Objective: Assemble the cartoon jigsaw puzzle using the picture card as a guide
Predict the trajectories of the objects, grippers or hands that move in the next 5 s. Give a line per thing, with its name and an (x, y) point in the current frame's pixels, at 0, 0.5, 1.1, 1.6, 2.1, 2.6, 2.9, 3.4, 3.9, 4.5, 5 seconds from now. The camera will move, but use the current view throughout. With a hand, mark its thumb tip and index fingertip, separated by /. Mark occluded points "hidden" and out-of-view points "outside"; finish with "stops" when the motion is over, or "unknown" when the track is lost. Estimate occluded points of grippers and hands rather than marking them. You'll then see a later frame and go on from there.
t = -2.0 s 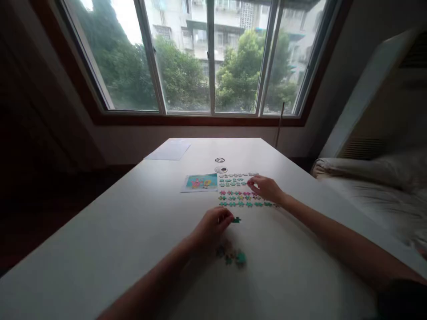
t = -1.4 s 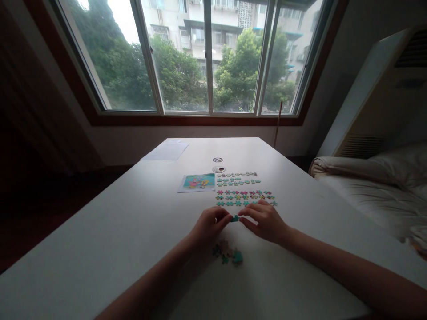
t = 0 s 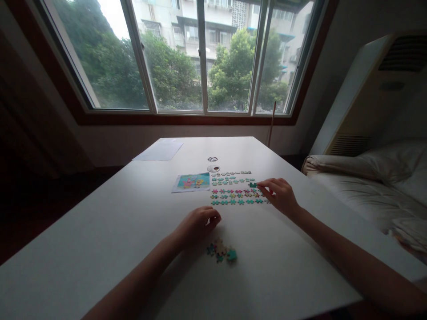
teal puzzle piece: (253, 185) (248, 183) (243, 176) (240, 177) stops
teal puzzle piece: (232, 255) (232, 255) (232, 255) (232, 255) (232, 251) (233, 229) (232, 224) (244, 202) (249, 192) (248, 177) (247, 176)
left hand: (217, 219)/(220, 224) (217, 219)/(219, 224) (214, 219)/(218, 224) (211, 263)/(207, 253) (221, 253)/(215, 251) (230, 234)/(228, 237) (233, 226)/(226, 232) (220, 230)/(227, 232) (217, 237)/(224, 238) (215, 230)/(220, 230) (215, 231)/(219, 230)
right hand: (260, 188)/(258, 187) (254, 185)/(253, 185) (244, 175)/(244, 176) (236, 251)/(231, 237) (238, 257)/(233, 248) (236, 233)/(239, 232) (239, 226)/(238, 225) (252, 204)/(250, 203) (256, 193)/(253, 192) (250, 174)/(249, 175) (249, 176)/(248, 176)

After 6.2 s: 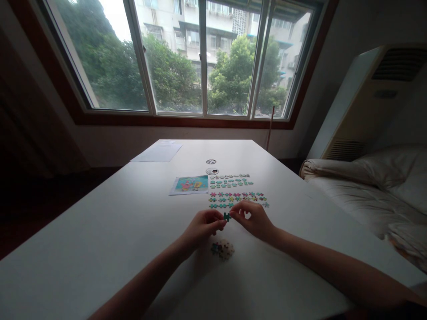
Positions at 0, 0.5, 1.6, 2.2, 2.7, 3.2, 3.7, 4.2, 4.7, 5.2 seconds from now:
teal puzzle piece: (227, 217) (227, 221) (243, 195) (245, 189) (253, 178) (251, 179) stops
dark green puzzle piece: hidden hidden hidden hidden hidden (222, 229) (224, 215) (226, 217) (231, 213) (245, 191)
left hand: (228, 222)/(224, 224) (225, 222)/(224, 223) (219, 236)/(229, 240) (218, 235)/(224, 238) (218, 234)/(224, 234) (219, 229)/(221, 233) (222, 213)/(219, 222) (224, 217)/(220, 225) (223, 225)/(221, 229) (213, 257)/(218, 245)
right hand: (232, 213)/(233, 215) (230, 220)/(232, 224) (246, 200)/(246, 195) (248, 195)/(248, 189) (253, 179)/(254, 178) (251, 179)/(252, 179) (235, 206)/(234, 207) (233, 220)/(233, 220) (238, 213)/(238, 214) (252, 194)/(251, 194)

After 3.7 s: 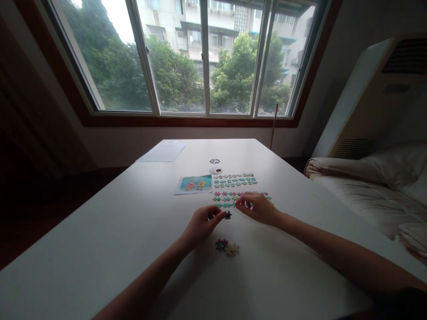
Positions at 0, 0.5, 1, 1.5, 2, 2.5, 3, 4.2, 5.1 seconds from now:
dark green puzzle piece: (228, 214) (229, 217) (234, 212) (248, 191) (249, 186) (260, 176) (257, 174) stops
blue multicolored puzzle piece: hidden hidden hidden hidden hidden hidden (217, 234) (229, 220) (248, 191)
left hand: (225, 213)/(222, 221) (227, 216)/(223, 224) (226, 224)/(224, 228) (217, 256)/(221, 244) (216, 251)/(220, 245) (213, 249)/(214, 242) (216, 241)/(216, 236) (230, 220)/(225, 222) (216, 234)/(225, 236)
right hand: (238, 206)/(237, 207) (236, 220)/(236, 220) (242, 213)/(241, 214) (255, 194)/(254, 194) (256, 189)/(255, 189) (263, 176)/(263, 176) (259, 175)/(258, 175) (235, 222)/(234, 222) (255, 193)/(254, 193)

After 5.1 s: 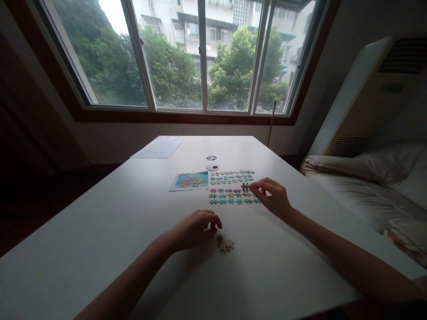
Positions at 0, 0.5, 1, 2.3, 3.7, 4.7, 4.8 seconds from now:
blue multicolored puzzle piece: (245, 187) (267, 185) (274, 198) (271, 194) stops
pink and teal puzzle piece: (220, 238) (219, 236) (218, 235) (217, 233) (229, 221) (253, 184) (260, 183)
left hand: (212, 231)/(221, 232) (216, 241)/(224, 242) (213, 234)/(214, 235) (214, 233)/(218, 233) (226, 223)/(224, 223) (219, 247)/(227, 239) (219, 249)/(228, 240)
right hand: (252, 189)/(250, 189) (271, 185)/(270, 186) (276, 200)/(278, 200) (271, 195)/(270, 194) (235, 222)/(235, 222) (259, 186)/(259, 186) (266, 184)/(266, 185)

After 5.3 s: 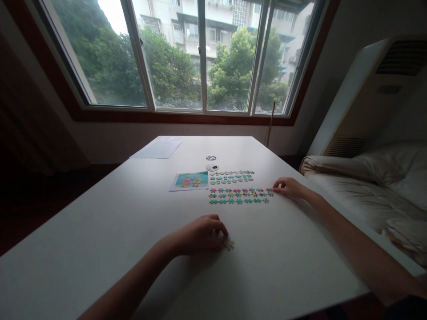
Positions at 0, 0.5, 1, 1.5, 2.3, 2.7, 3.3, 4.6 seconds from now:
teal puzzle piece: hidden hidden (225, 221) (230, 226) (246, 191) (252, 185) (256, 176) (256, 175)
teal puzzle piece: hidden hidden (230, 245) (230, 245) (230, 245) (231, 242) (231, 238) (232, 217)
left hand: (219, 248)/(229, 240) (223, 243)/(230, 241) (229, 217)/(229, 220) (229, 224)/(229, 210) (224, 252)/(232, 240) (228, 253)/(234, 244) (229, 240)/(233, 242) (229, 216)/(226, 226)
right hand: (273, 189)/(274, 191) (266, 190)/(265, 192) (236, 219)/(232, 216) (233, 231)/(230, 224) (249, 196)/(249, 190) (253, 188)/(253, 185) (257, 177)/(258, 176) (237, 222)/(239, 221)

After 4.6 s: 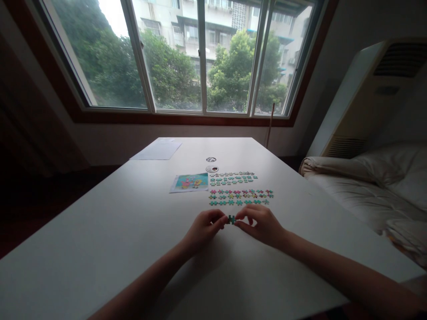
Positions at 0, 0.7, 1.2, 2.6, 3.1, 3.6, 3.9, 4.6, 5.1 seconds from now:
cartoon picture card: (190, 183) (190, 183) (190, 183) (190, 183) (184, 210) (184, 228) (187, 224) (192, 230) (191, 231)
teal puzzle piece: (232, 219) (250, 193) (254, 194) (261, 202) (273, 202) stops
left hand: (228, 218)/(226, 227) (219, 222)/(218, 229) (217, 223)/(216, 230) (190, 198)/(188, 191) (179, 241)/(177, 223) (171, 238)/(177, 224) (170, 212)/(174, 206) (174, 223)/(177, 215) (171, 231)/(176, 217)
right hand: (236, 224)/(238, 222) (255, 197)/(255, 197) (260, 196)/(260, 196) (262, 203)/(263, 205) (230, 245)/(221, 229) (222, 262)/(210, 236) (223, 261)/(211, 235) (229, 261)/(219, 242) (229, 261)/(219, 242)

